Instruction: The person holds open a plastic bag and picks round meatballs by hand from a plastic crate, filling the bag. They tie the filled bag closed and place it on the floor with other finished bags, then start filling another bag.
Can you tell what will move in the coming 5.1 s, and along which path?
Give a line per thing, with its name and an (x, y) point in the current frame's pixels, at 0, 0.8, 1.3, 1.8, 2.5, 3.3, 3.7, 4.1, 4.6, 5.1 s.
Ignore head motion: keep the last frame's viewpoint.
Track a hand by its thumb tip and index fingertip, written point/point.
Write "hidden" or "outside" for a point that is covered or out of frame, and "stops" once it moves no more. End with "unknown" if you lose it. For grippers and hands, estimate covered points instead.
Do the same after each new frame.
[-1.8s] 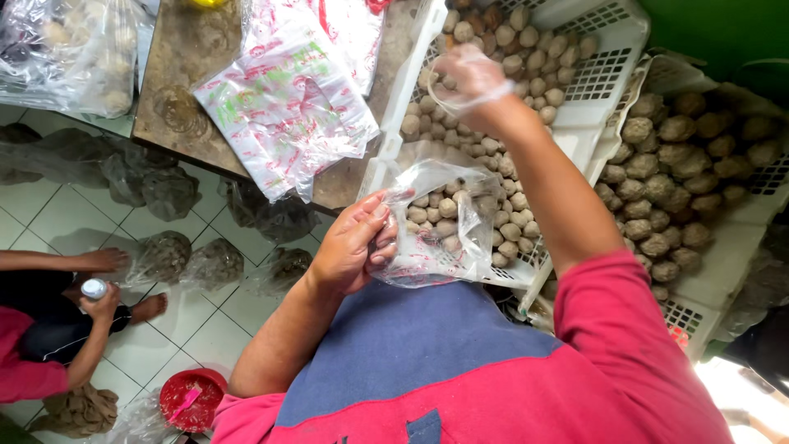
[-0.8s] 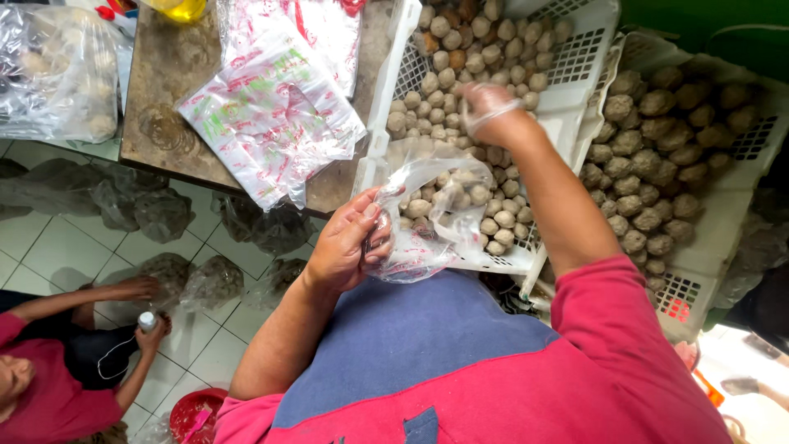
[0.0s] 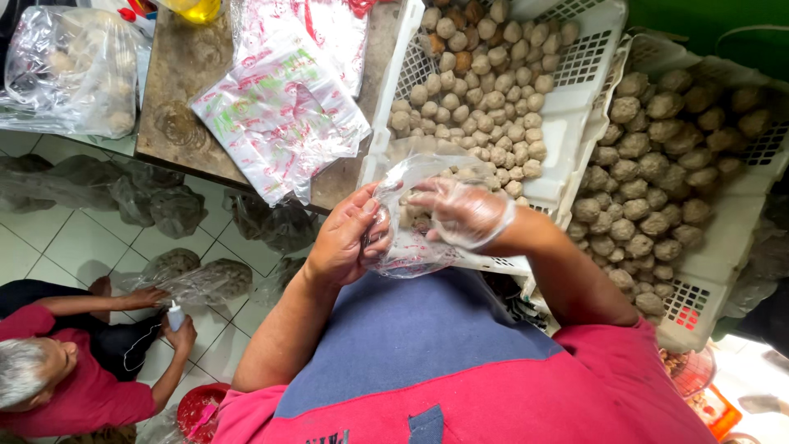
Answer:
clear plastic bag with red print: (425, 212) (427, 197) (419, 189) (414, 184) (390, 189) (389, 167) (374, 158) (373, 141) (344, 144) (356, 147)
left hand: (372, 203)/(396, 185) (364, 188)/(384, 167) (358, 178)/(380, 158) (355, 176)/(375, 157) (342, 175)/(367, 158) (334, 161)/(359, 142) (334, 171)/(351, 168) (325, 154)/(343, 152) (297, 134)/(319, 127) (300, 145)/(322, 134)
right hand: (446, 222)/(426, 197) (481, 89)/(476, 83) (446, 103)/(440, 89) (441, 70)/(433, 56) (411, 195)/(393, 169) (436, 139)/(427, 135) (392, 101)/(394, 102) (396, 33)/(398, 32) (373, 170)/(364, 140) (399, 37)/(400, 22)

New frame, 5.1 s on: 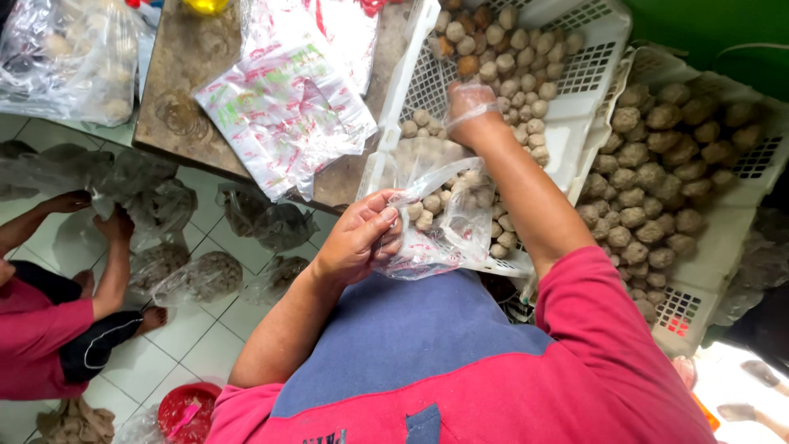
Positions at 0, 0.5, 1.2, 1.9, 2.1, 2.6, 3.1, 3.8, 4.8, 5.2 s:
clear plastic bag with red print: (441, 215) (433, 207) (436, 199) (415, 206) (420, 207) (436, 203) (402, 203) (424, 209) (414, 207) (411, 201)
left hand: (393, 212)/(410, 200) (390, 208)/(408, 194) (390, 208)/(406, 203) (361, 202)/(379, 184) (360, 203)/(380, 185) (370, 200)/(388, 182) (354, 192)/(369, 179) (355, 202)/(374, 185) (348, 202)/(368, 186) (346, 198)/(365, 183)
right hand: (457, 101)/(458, 88) (451, 222)/(446, 199) (422, 108)/(413, 110) (424, 206)/(413, 191) (479, 124)/(485, 105) (503, 137)/(493, 121) (394, 214)/(388, 188) (512, 164)/(511, 157) (480, 168)/(471, 157) (455, 185)/(446, 181)

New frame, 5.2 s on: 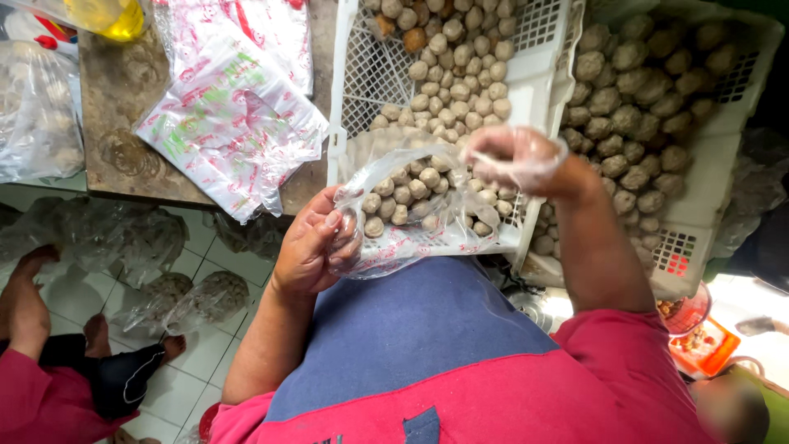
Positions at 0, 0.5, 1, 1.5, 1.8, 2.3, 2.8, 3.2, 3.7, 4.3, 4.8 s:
clear plastic bag with red print: (414, 202) (402, 204) (386, 202) (385, 206) (389, 210) (389, 211) (383, 208) (380, 204) (368, 203) stops
left hand: (335, 215)/(355, 191) (331, 216)/(350, 191) (318, 213)/(337, 186) (317, 215)/(337, 187) (318, 215)/(336, 187) (319, 217)/(340, 190) (315, 215)/(335, 186) (317, 214)/(335, 187) (313, 212)/(332, 185) (311, 217)/(330, 191) (316, 214)/(331, 191)
right hand: (462, 170)/(450, 168) (483, 115)/(478, 106) (445, 179)/(436, 170) (437, 111)/(434, 99) (434, 106)/(441, 91) (440, 158)/(424, 153) (414, 71)/(403, 58) (407, 79)/(403, 70) (383, 205)/(372, 178) (394, 56)/(392, 47) (401, 161)/(393, 157)

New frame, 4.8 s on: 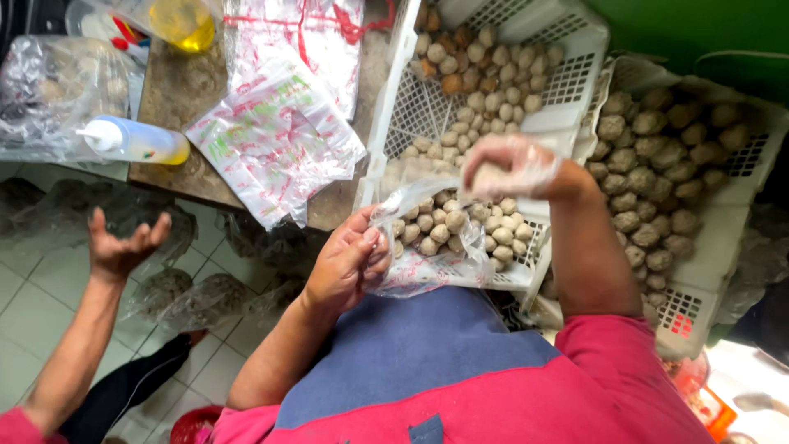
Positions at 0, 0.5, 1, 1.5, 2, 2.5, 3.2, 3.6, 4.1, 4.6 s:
clear plastic bag with red print: (432, 229) (423, 228) (426, 234) (423, 239) (423, 239) (422, 242) (413, 240) (414, 235) (412, 234) (408, 240)
left hand: (372, 232)/(389, 210) (355, 230)/(368, 207) (357, 234)/(372, 213) (354, 237)/(372, 217) (356, 239)/(373, 217) (356, 237)/(372, 218) (355, 237)/(370, 216) (348, 236)/(363, 216) stops
right hand: (465, 188)/(455, 183) (434, 76)/(429, 54) (496, 102)/(487, 94) (478, 124)/(476, 107) (489, 144)/(491, 130) (433, 146)/(426, 128) (420, 264)/(402, 228) (460, 133)/(446, 119) (472, 135)/(467, 124) (426, 215)/(418, 210)

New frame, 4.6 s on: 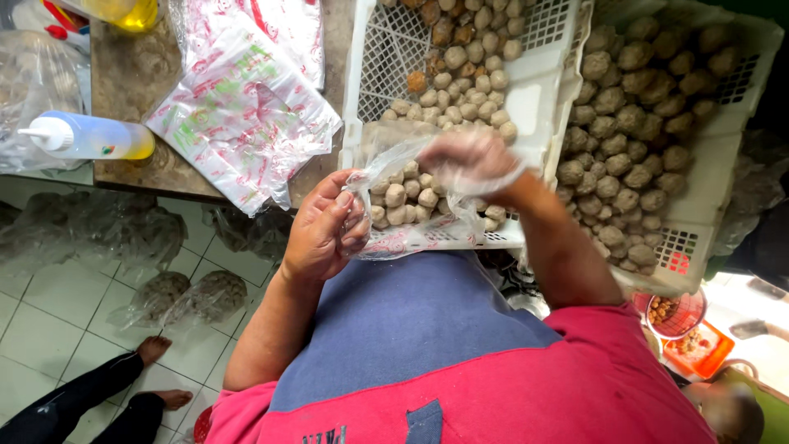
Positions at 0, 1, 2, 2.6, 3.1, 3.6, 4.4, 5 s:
clear plastic bag with red print: (413, 195) (417, 189) (420, 190) (424, 195) (424, 199) (419, 191) (422, 201) (437, 211)
left hand: (346, 197)/(361, 174) (348, 195)/(363, 174) (349, 198)/(364, 178) (351, 200)/(365, 178) (354, 204)/(370, 183) (366, 204)/(371, 176) (385, 189)/(395, 179) (384, 220)/(397, 216)
right hand: (429, 166)/(419, 162) (432, 209)/(416, 181) (454, 87)/(446, 83) (436, 91)/(437, 82) (420, 97)/(416, 90) (429, 213)/(408, 179) (445, 178)/(434, 169) (505, 243)/(501, 218)

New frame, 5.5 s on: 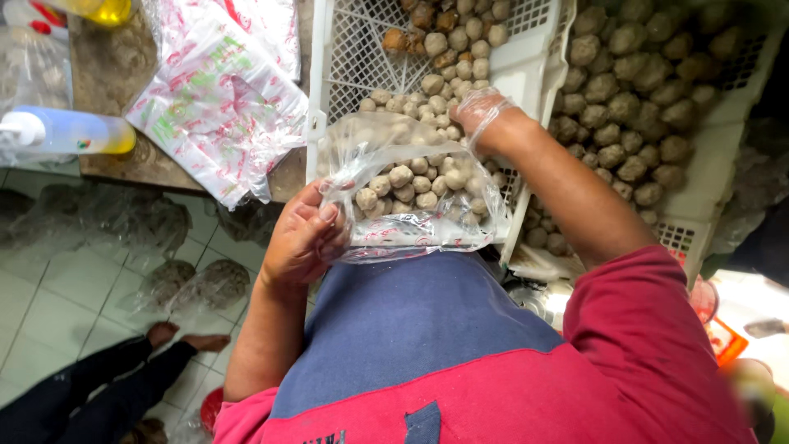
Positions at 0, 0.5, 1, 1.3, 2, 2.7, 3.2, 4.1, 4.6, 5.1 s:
clear plastic bag with red print: (413, 187) (399, 188) (402, 189) (409, 183) (389, 180) (394, 178) (379, 178) (396, 178) (394, 181) (389, 184)
left hand: (331, 209)/(349, 184) (332, 205)/(350, 174) (328, 206)/(350, 176) (326, 205)/(349, 177) (323, 204)/(347, 175) (321, 204)/(345, 174) stops
right hand: (480, 131)/(469, 121) (437, 205)/(424, 194) (475, 104)/(465, 96) (439, 101)/(427, 90) (430, 186)/(414, 169) (432, 96)/(411, 87) (418, 193)/(400, 173) (423, 99)/(414, 89) (424, 133)/(414, 129) (465, 81)/(470, 77)

